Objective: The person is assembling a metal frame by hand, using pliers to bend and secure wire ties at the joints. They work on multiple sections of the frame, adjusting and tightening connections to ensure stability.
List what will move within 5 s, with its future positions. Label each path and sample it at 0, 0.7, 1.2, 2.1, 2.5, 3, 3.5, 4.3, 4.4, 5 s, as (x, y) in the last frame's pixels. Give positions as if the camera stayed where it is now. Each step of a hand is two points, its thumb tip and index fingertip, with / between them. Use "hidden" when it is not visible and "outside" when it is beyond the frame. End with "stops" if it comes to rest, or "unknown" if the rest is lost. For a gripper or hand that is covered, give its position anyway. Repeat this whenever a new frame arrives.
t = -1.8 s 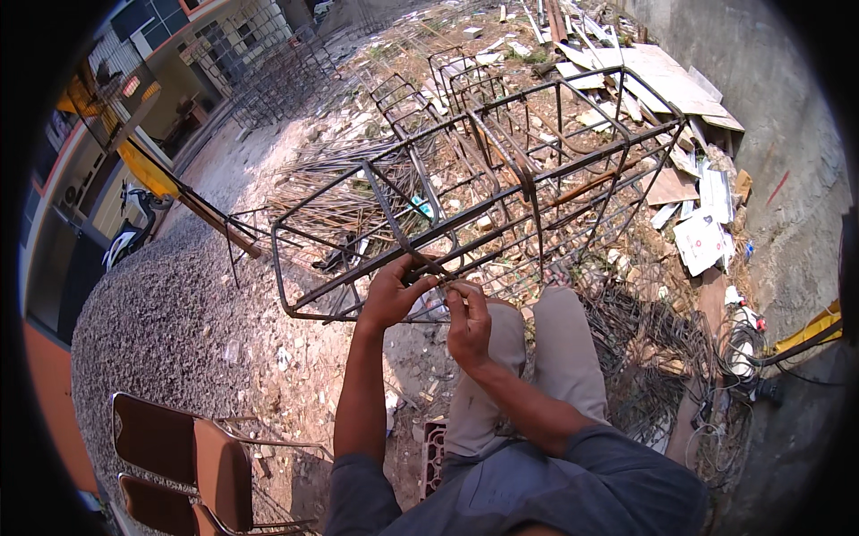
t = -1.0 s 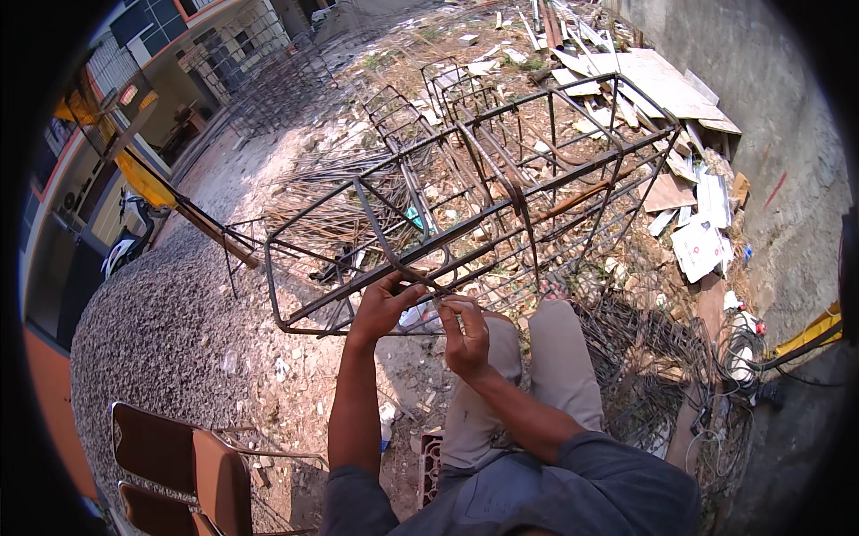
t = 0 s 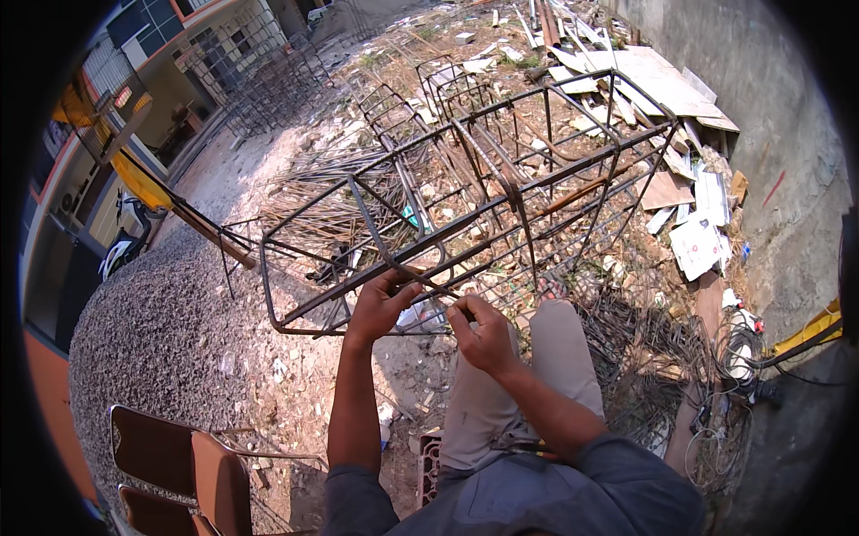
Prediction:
left hand: (418, 287)/(419, 277) (414, 282)/(422, 281) (417, 289)/(422, 284) (413, 285)/(418, 278) (417, 294)/(421, 289) (435, 300)/(422, 290) (433, 299)/(420, 284) (418, 293)/(417, 273) (419, 292)/(418, 273) (423, 298)/(422, 282)
right hand: (451, 310)/(456, 316) (434, 304)/(438, 300) (453, 297)/(454, 297) (441, 309)/(442, 309) (458, 301)/(459, 300) (446, 280)/(453, 278) (459, 291)/(458, 293) (451, 297)/(447, 295) (453, 300)/(449, 297) (469, 312)/(465, 313)

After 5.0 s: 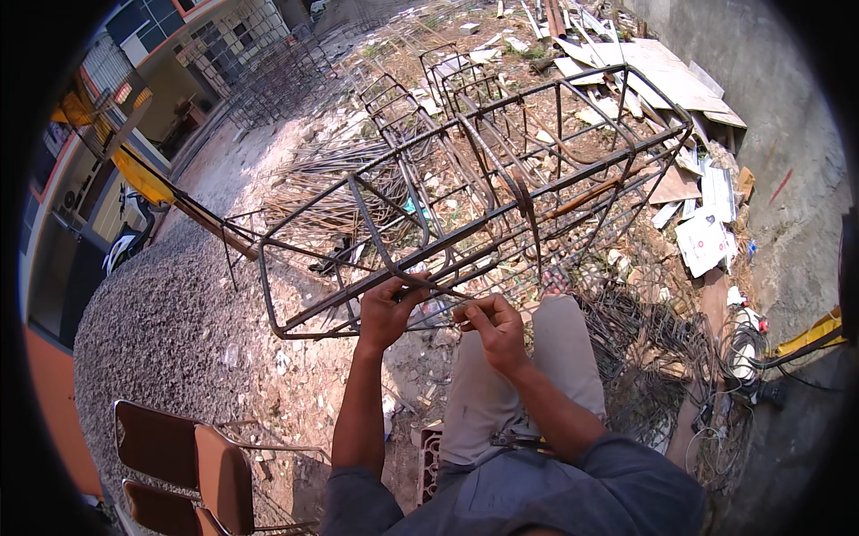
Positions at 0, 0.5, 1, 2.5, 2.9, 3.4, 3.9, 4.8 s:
thin tie wire: (443, 307) (445, 287) (439, 277) (440, 281) (421, 272) (427, 275) (428, 277) (440, 288)
right hand: (472, 306)/(467, 306) (453, 270)/(450, 271) (432, 262)/(431, 262) (450, 281)/(454, 285) (431, 271)/(427, 261) (429, 275)/(440, 273) (434, 278)/(440, 278) (441, 289)/(445, 290)

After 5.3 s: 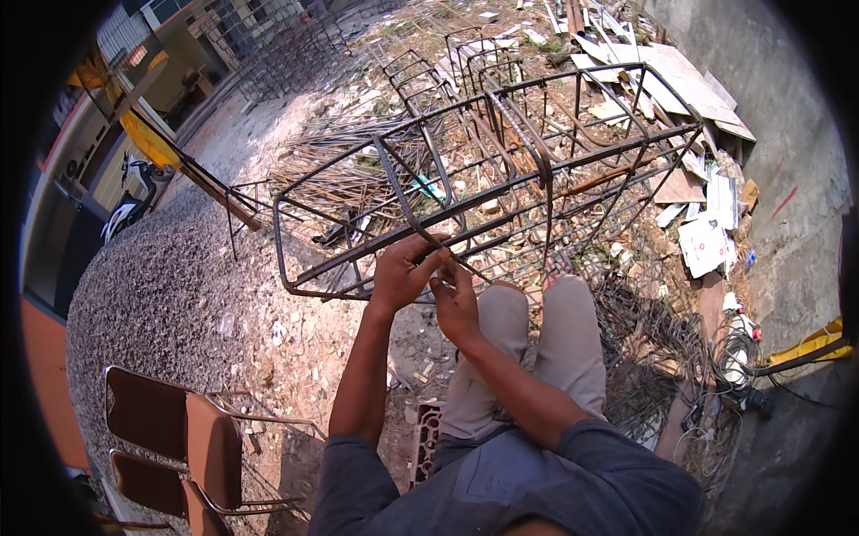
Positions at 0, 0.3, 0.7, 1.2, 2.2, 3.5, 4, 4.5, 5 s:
orange-handled pliers: (544, 419) (544, 419) (544, 419) (544, 419) (520, 419) (496, 286) (486, 277) (479, 288) (485, 289)
thin tie wire: (440, 267) (441, 270) (452, 270) (454, 248) (445, 252) (459, 254) (455, 253) hidden hidden
right hand: (433, 280)/(444, 259) (439, 279)/(454, 266) (455, 280)/(456, 282) (463, 244)/(469, 244) (532, 427)/(533, 412) (529, 322)/(523, 279) (529, 303)/(516, 264) (506, 326)/(519, 322) (501, 323)/(517, 301)

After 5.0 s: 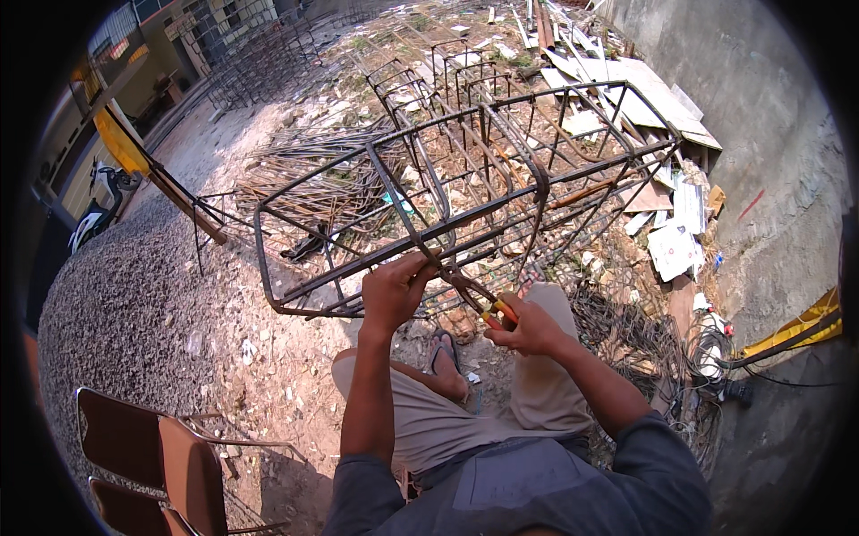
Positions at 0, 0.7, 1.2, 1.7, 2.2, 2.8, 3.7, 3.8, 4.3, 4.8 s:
orange-handled pliers: (482, 301) (480, 312) (478, 320) (473, 314) (468, 302) (485, 306) (468, 313) (469, 313) (472, 319) (482, 307)
left hand: (436, 267)/(434, 257) (433, 269)/(435, 256) (435, 274)/(438, 257) (431, 266)/(434, 252) (428, 268)/(433, 253) (437, 267)/(441, 252) (430, 269)/(433, 253) (431, 269)/(434, 252) (431, 271)/(436, 254) (420, 276)/(435, 253)
right hand: (489, 335)/(502, 313) (495, 347)/(502, 322) (499, 331)/(473, 362) (476, 365)/(492, 320) (466, 333)/(480, 300) (493, 341)/(503, 328) (456, 347)/(464, 330) (461, 344)/(471, 329) (485, 350)/(456, 366) (481, 350)/(498, 319)

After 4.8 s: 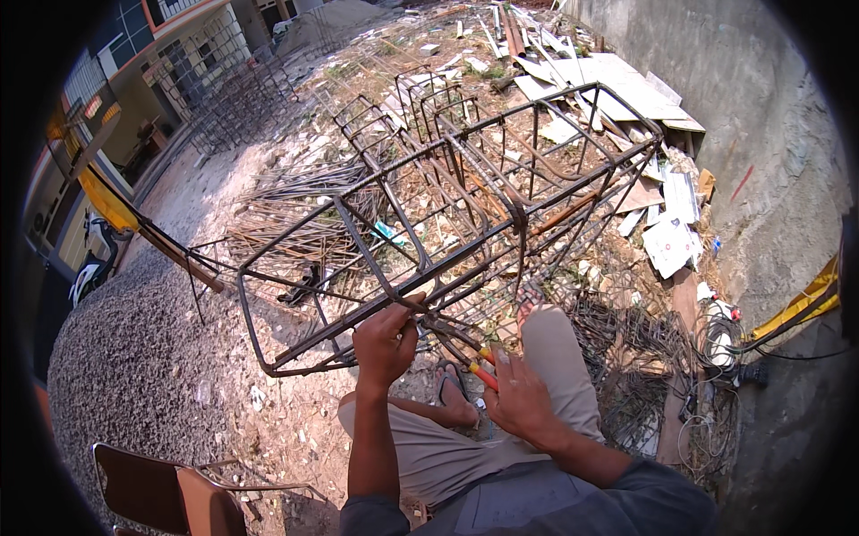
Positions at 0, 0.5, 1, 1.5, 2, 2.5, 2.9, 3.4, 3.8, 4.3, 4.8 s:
rebar cage frame: (456, 237) (458, 241) (460, 241) (458, 242) (459, 241) (460, 241) (461, 239) (460, 239) (459, 236) (461, 232) (455, 219)
orange-handled pliers: (470, 352) (459, 371) (471, 368) (465, 362) (474, 378) (459, 394) (444, 396) (438, 399) (431, 411) (493, 383) (493, 351)
left hand: (408, 320)/(420, 296) (408, 328)/(422, 300) (407, 331)/(422, 302) (408, 328)/(421, 300) (420, 332)/(423, 300) (434, 345)/(429, 320) (437, 352)/(435, 323) (431, 340)/(429, 329) (427, 332)/(428, 320) (421, 324)/(425, 307) (405, 288)/(409, 275)
right hand: (480, 385)/(494, 352) (464, 394)/(449, 398) (485, 401)/(465, 396) (469, 384)/(471, 386) (500, 409)/(467, 422) (490, 423)/(438, 430) (476, 414)/(420, 433) (453, 437)/(403, 419) (441, 444)/(422, 411) (489, 402)/(484, 396) (487, 368)/(485, 365)

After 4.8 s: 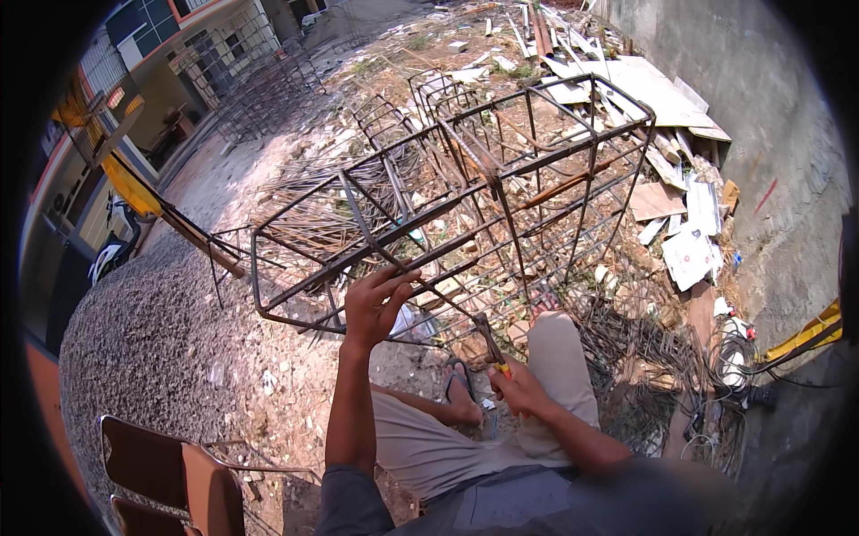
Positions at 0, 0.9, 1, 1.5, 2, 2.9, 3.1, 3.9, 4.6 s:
rebar cage frame: (463, 221) (456, 212) stops
orange-handled pliers: (497, 354) (491, 359) (489, 361) (486, 364) (485, 367) (490, 364) (490, 363) (490, 369) (498, 367)
left hand: (410, 287)/(415, 274) (399, 260)/(404, 243) (396, 254)/(401, 237) (387, 230)/(394, 216) (377, 225)/(393, 217) (382, 231)/(396, 224) stops
right hand: (489, 370)/(488, 367) (485, 372)/(487, 368) (484, 375)/(486, 367) (482, 378)/(484, 363) (482, 381)/(486, 370) (485, 377)/(488, 357) (485, 378)/(491, 358) (487, 382)/(492, 366) (493, 376)/(512, 344)

